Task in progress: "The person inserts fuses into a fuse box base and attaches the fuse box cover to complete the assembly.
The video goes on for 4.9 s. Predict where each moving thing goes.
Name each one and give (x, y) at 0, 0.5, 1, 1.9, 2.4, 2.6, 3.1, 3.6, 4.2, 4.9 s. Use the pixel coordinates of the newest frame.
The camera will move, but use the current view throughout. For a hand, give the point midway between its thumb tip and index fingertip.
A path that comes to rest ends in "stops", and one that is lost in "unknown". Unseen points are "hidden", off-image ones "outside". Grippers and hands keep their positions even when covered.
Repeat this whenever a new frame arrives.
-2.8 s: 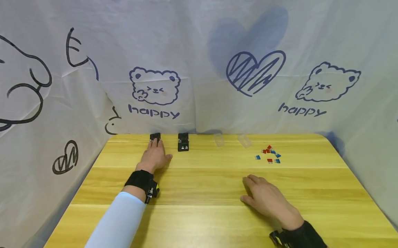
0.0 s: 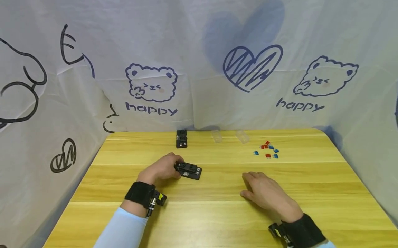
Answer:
black fuse box base: (188, 170) (199, 177) (212, 179) stops
blue blade fuse: (256, 153) (256, 153) (256, 153) (256, 153) (256, 153) (256, 153) (254, 152) (247, 151) (237, 151) (211, 167)
left hand: (182, 167) (193, 174) (205, 177) stops
right hand: (238, 180) (238, 180) (238, 180) (245, 171) (256, 150) (256, 148) (253, 153) (252, 154) (235, 149) (211, 165)

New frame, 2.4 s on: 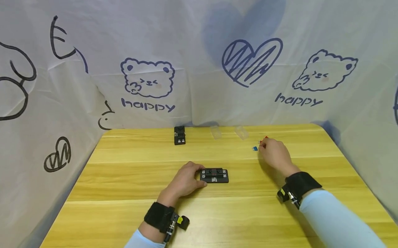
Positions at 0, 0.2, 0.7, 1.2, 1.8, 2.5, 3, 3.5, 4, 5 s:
blue blade fuse: (255, 148) (255, 148) (254, 148) (246, 148) (237, 147) (211, 164) (210, 167) (209, 168) stops
right hand: (255, 147) (255, 144) (252, 149) (251, 150) (234, 146) (211, 162) (209, 165) stops

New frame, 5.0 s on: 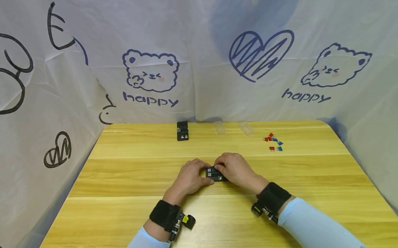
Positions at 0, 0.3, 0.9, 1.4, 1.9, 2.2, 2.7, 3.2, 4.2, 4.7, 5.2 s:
right hand: (213, 164) (213, 164) (213, 165) (213, 165) (213, 165) (213, 165) (213, 165) (213, 165) (251, 148) (276, 145) (274, 146)

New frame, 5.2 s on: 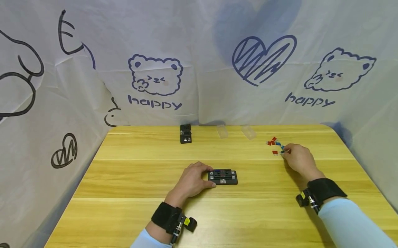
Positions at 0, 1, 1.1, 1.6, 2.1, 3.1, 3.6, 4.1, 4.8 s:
blue blade fuse: (283, 152) (263, 149) (257, 149) (231, 161) (219, 172) (217, 174) stops
right hand: (277, 150) (259, 149) (254, 149) (228, 160) (217, 169) (215, 172) stops

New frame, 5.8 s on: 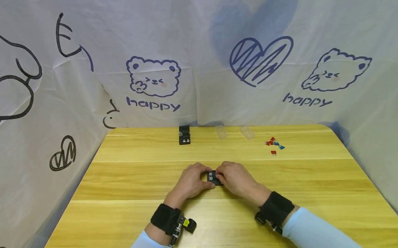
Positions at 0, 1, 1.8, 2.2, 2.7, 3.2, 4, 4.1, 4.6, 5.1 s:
red blade fuse: (274, 152) (274, 152) (273, 152) (273, 152) (273, 152) (263, 149) (231, 163) (228, 165) (225, 168) (226, 169)
right hand: (214, 173) (228, 168) (266, 148) (269, 148) (269, 152) (259, 150) (229, 162) (227, 163) (224, 166) (224, 167)

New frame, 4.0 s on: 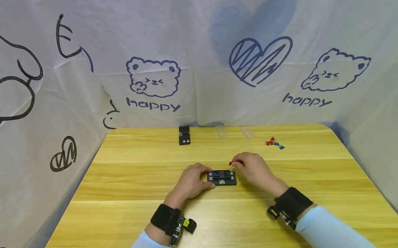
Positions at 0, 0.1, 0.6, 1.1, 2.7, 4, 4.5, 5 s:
red blade fuse: (231, 163) (228, 165) (225, 168) (226, 169) stops
right hand: (229, 162) (227, 163) (224, 166) stops

